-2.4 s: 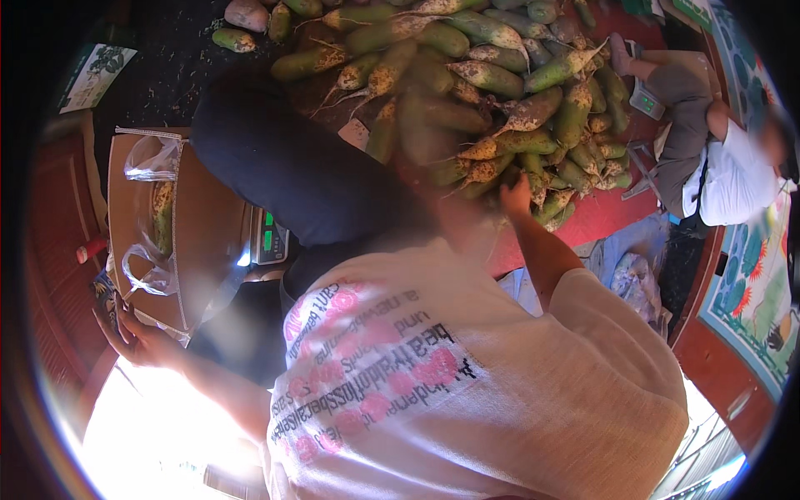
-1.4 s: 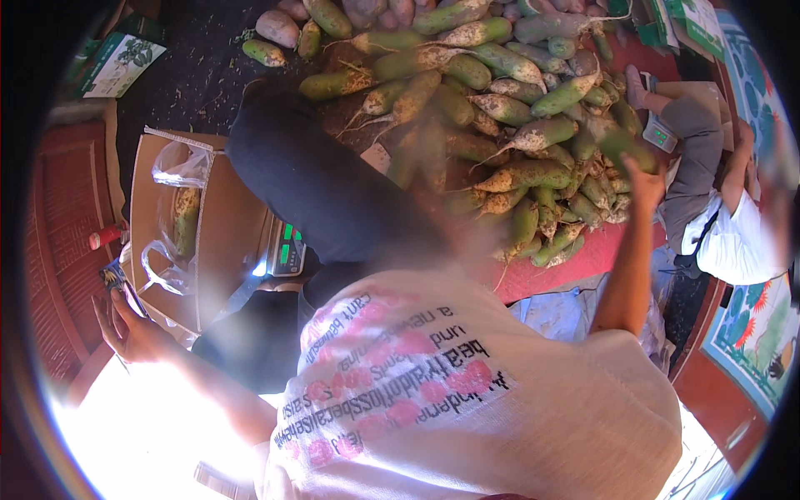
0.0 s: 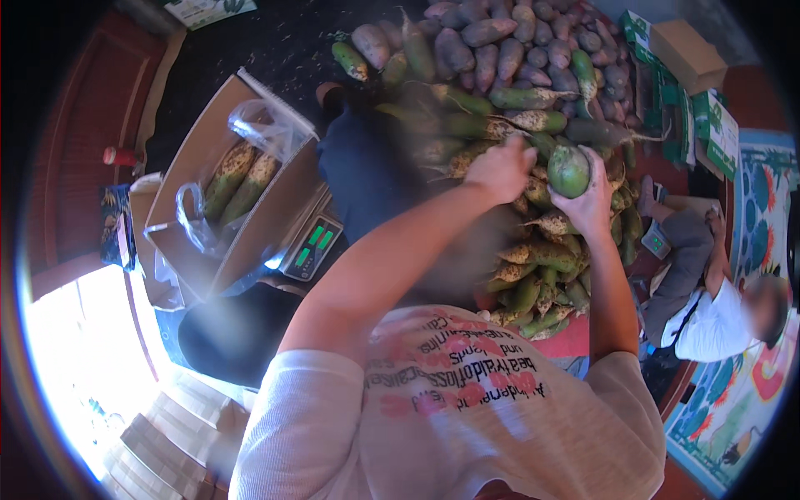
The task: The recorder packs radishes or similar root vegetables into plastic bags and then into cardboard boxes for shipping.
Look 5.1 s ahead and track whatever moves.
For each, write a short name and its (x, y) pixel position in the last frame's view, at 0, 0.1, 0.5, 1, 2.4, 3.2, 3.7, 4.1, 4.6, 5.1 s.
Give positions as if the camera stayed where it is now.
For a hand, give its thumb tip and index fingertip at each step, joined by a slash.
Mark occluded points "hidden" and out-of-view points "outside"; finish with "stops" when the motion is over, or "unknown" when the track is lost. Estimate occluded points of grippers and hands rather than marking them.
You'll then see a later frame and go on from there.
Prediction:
clear plastic bag: (240, 179) (240, 179) (240, 179) (225, 187) (235, 197) (235, 197) (235, 197) (209, 199) (215, 186) (234, 184)
green radish with pale tip: (568, 170) (561, 172) (553, 107) hidden (241, 197) stops
thick green radish with long root: hidden hidden hidden hidden hidden (513, 238) (533, 113) (234, 219) (190, 208) (408, 190)
left hand: (527, 158)/(516, 149) (546, 148)/(532, 146) (461, 122)/(458, 101) (175, 224)/(173, 221) (126, 276)/(122, 263) (142, 347)/(142, 342) (125, 304)/(114, 299) (161, 238)/(140, 226) (144, 264)/(136, 242) (140, 249)/(134, 233)
right hand: (555, 185)/(584, 147) (545, 188)/(570, 146) (552, 124)/(559, 78) unknown

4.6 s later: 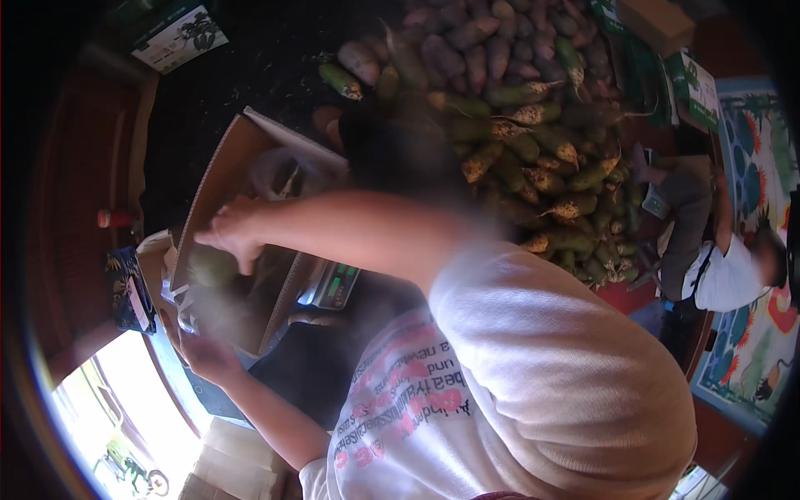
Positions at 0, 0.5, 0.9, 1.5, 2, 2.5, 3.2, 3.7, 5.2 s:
thick green radish with long root: (215, 262) (435, 208) (550, 187) (538, 190) stops
dirt-covered green radish: hidden (484, 217) (484, 217) (484, 217) (484, 217) (484, 217) (484, 217) (487, 213) (551, 169)
left hand: (185, 333)/(168, 311) (177, 319)/(163, 302) (182, 314)/(165, 298) (179, 313)/(166, 301) (164, 310)/(166, 297) (226, 325)/(216, 320) (191, 332)/(179, 325) (195, 305)/(176, 303) (509, 132)/(494, 140)

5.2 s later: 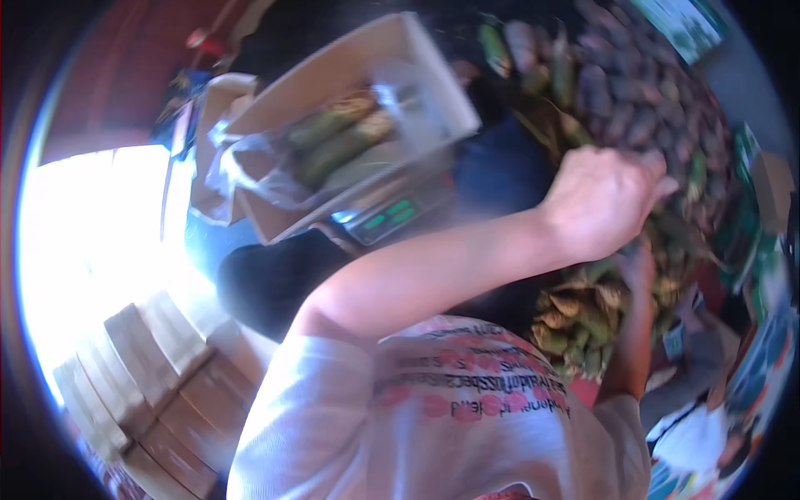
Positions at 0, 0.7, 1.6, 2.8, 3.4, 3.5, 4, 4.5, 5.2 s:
dirt-covered green radish: (629, 247) (306, 157) (349, 148) stops
left hand: (645, 194)/(627, 192) (356, 256)/(362, 243) (267, 176)/(251, 160) (235, 195)/(234, 157) (238, 204)/(232, 170) (239, 208)/(231, 174) (220, 214)/(228, 176) (204, 207)/(206, 193) (229, 180)/(251, 180)
right hand: (616, 248)/(635, 226) (317, 152)/(303, 130) (428, 114)/(405, 104) (455, 65)/(428, 46) (618, 128)/(629, 102) (623, 162)/(637, 141) (598, 238)/(607, 223) (576, 250)/(578, 240) (546, 278)/(547, 271)

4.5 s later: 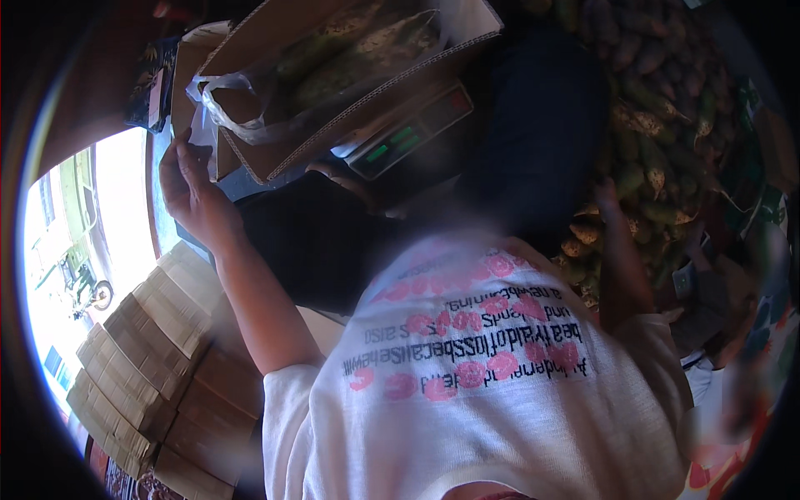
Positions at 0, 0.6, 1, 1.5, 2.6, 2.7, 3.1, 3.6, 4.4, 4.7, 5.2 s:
clear plastic bag: (325, 65) (325, 65) (325, 65) (325, 65) (325, 65) (325, 65) (325, 65) (325, 65) (325, 65) (325, 65) (316, 51)
plump green radish with speckled tip: hidden (655, 128) (655, 128) (655, 128) (686, 162) (689, 162) (711, 171) (679, 138) (691, 120) (733, 51) (280, 66)
left hand: (185, 148)/(187, 133) (214, 105)/(240, 106) (198, 110)/(212, 104) (240, 125)/(227, 100) (611, 16)/outside (677, 82)/(676, 53) (710, 172)/(700, 132) (668, 74)/(646, 24) (320, 60)/(307, 61) (217, 96)/(159, 94) (199, 93)/(173, 71)
right hand: (590, 178)/(591, 167) (560, 205)/(561, 199) (639, 169)/(647, 160) (650, 133)/(637, 111) (708, 209)/(702, 202) (709, 217)/(700, 204) (714, 218)/(682, 197) (654, 150)/(680, 139) (671, 129)/(699, 123) unknown

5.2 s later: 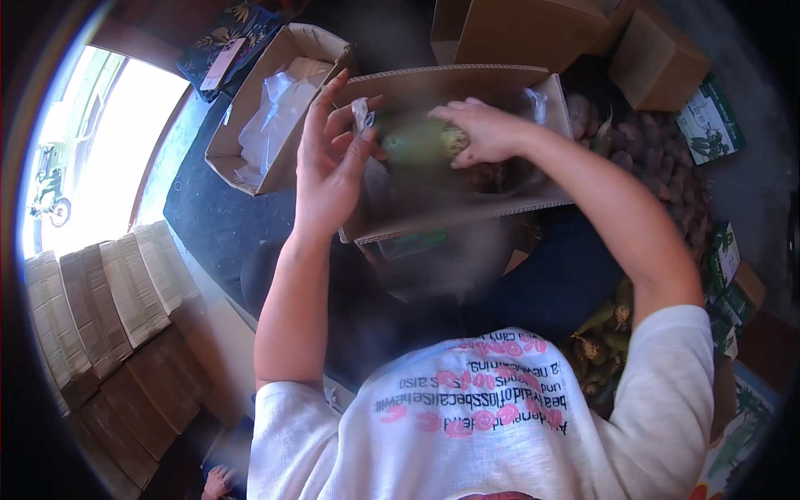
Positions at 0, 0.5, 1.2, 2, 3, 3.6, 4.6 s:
clear plastic bag: (444, 144) (430, 153) (441, 164) (444, 189) (451, 159) (445, 147) (439, 160)
left hand: (373, 129)/(346, 78) (365, 137)/(341, 90) (386, 135)/(365, 101) (266, 169)/(266, 159) (427, 153)/(432, 137) (417, 131)/(418, 131) (408, 120)/(404, 121)
right hand: (458, 156)/(432, 115) (448, 136)/(431, 107) (568, 133)/(551, 122) (671, 173)/(670, 162) (521, 109)/(500, 113) (509, 116)/(487, 94) (473, 109)/(481, 115)

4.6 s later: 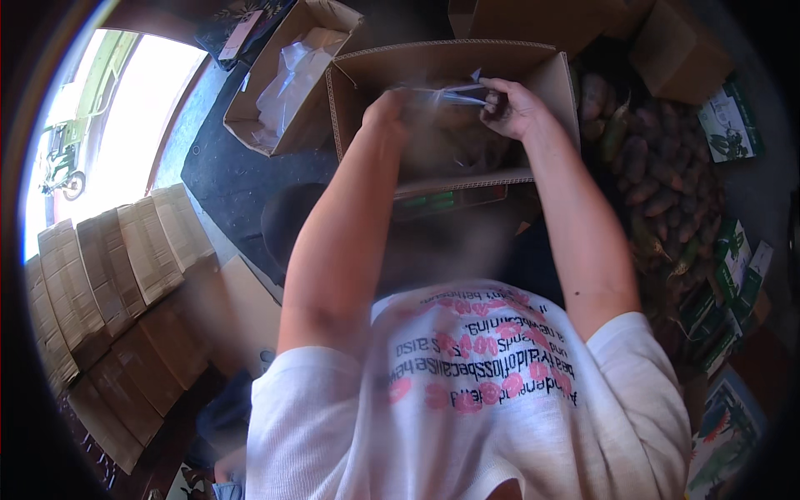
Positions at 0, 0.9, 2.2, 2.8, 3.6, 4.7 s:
open cardboard box: (452, 119) (452, 119) (427, 119) (439, 118) (456, 139) (410, 133)
left hand: (419, 86)/(416, 87) (445, 93)/(451, 85) (350, 114)/(320, 139) (356, 121)/(323, 149) (368, 124)/(333, 133) (346, 129)/(343, 133)
right hand: (483, 79)/(490, 85) (458, 103)/(446, 91) (437, 146)/(433, 144) (545, 93)/(578, 88) (563, 100)/(601, 81) (400, 131)/(384, 111)

